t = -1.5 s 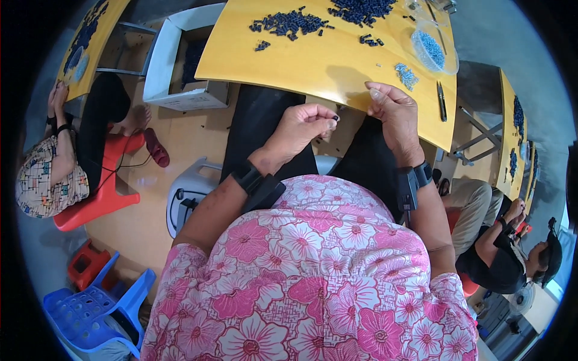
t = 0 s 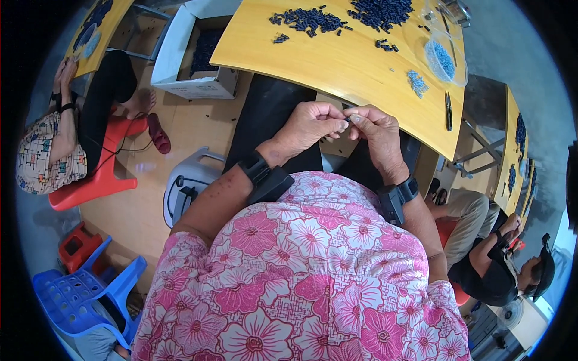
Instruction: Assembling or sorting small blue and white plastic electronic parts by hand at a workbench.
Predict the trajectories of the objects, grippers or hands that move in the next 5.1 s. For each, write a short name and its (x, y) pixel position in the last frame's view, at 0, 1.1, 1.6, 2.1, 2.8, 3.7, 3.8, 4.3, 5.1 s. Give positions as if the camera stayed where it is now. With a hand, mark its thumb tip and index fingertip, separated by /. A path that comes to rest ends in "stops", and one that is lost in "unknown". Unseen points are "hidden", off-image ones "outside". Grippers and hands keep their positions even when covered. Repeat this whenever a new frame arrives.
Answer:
small dark blue plastic sleeve: (348, 119) (339, 108) (344, 113) (344, 113) (343, 118) (350, 120) stops
left hand: (344, 125)/(344, 123) (334, 112)/(338, 114) (341, 116)/(344, 117) (340, 116)/(343, 116) (339, 120)/(342, 121) (342, 124)/(346, 121) stops
right hand: (353, 117)/(346, 115) (347, 111)/(340, 98) (344, 39)/(343, 32) (353, 58)/(349, 52) (365, 117)/(366, 104) (361, 123)/(359, 107) (361, 123)/(358, 106) (359, 124)/(356, 110) (359, 125)/(356, 113)

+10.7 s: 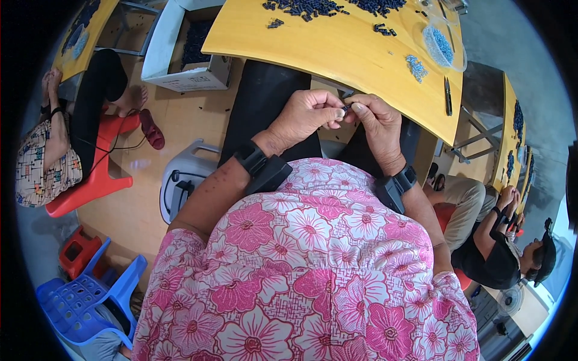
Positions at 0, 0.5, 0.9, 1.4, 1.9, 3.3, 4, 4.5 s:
right hand: (354, 108)/(348, 104) (351, 109)/(346, 106) (353, 107)/(348, 104) (353, 104)/(345, 105) (352, 104)/(343, 107) (350, 105)/(345, 102) (358, 101)/(346, 101) (350, 101)/(336, 113)

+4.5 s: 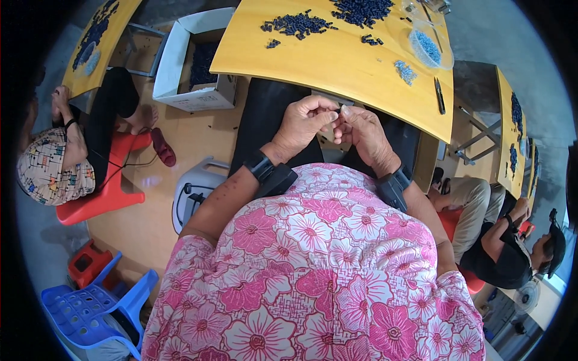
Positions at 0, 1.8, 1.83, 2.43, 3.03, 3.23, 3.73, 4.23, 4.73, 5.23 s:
small dark blue plastic sleeve: (338, 111) (336, 73) (335, 73) (328, 77) (324, 77) (325, 78) hidden hidden hidden hidden
left hand: (335, 116)/(336, 111) (332, 77)/(336, 60) (332, 76)/(336, 58) (324, 80)/(331, 64) (321, 79)/(324, 70) (322, 79)/(323, 74) (327, 79)/(323, 75) stops
right hand: (345, 108)/(333, 121) (334, 82)/(332, 68) (335, 79)/(332, 67) (333, 82)/(332, 74) (329, 79)/(327, 74) stops

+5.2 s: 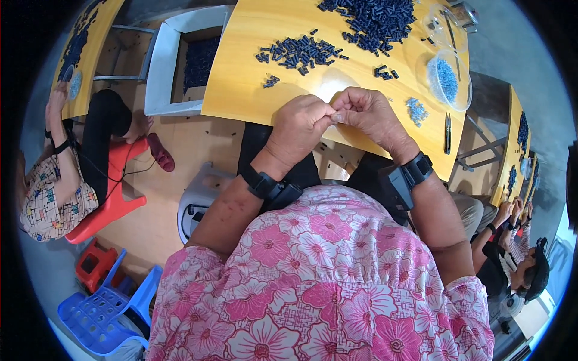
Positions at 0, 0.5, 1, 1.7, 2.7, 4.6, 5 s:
left hand: (336, 119)/(329, 115) (336, 121)/(328, 117) (324, 103)/(325, 102) (333, 134)/(338, 130) (327, 126)/(333, 122) (341, 122)/(341, 116) (344, 121)/(341, 117)
right hand: (333, 117)/(334, 111) (334, 117)/(337, 113) (337, 118)/(330, 100) (433, 156)/(442, 143) (402, 101)/(403, 94) (353, 118)/(351, 116) (352, 121)/(350, 119)

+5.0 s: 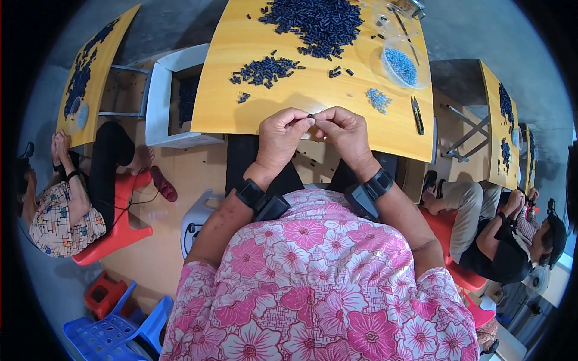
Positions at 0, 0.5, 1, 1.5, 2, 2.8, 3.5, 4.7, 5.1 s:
left hand: (310, 122)/(308, 119) (310, 121)/(308, 119) (310, 123)/(311, 118) (314, 124)/(313, 120) (313, 123)/(313, 120) (314, 121)/(315, 118) (313, 119)/(314, 118) (305, 125)/(305, 117) (302, 138)/(307, 126)
right hand: (319, 121)/(317, 120) (356, 99)/(353, 93) (353, 104)/(353, 100) (324, 121)/(323, 113) (327, 125)/(324, 117) (322, 119)/(318, 108) (322, 116)/(316, 106) (312, 102)/(307, 98) (256, 98)/(245, 94)

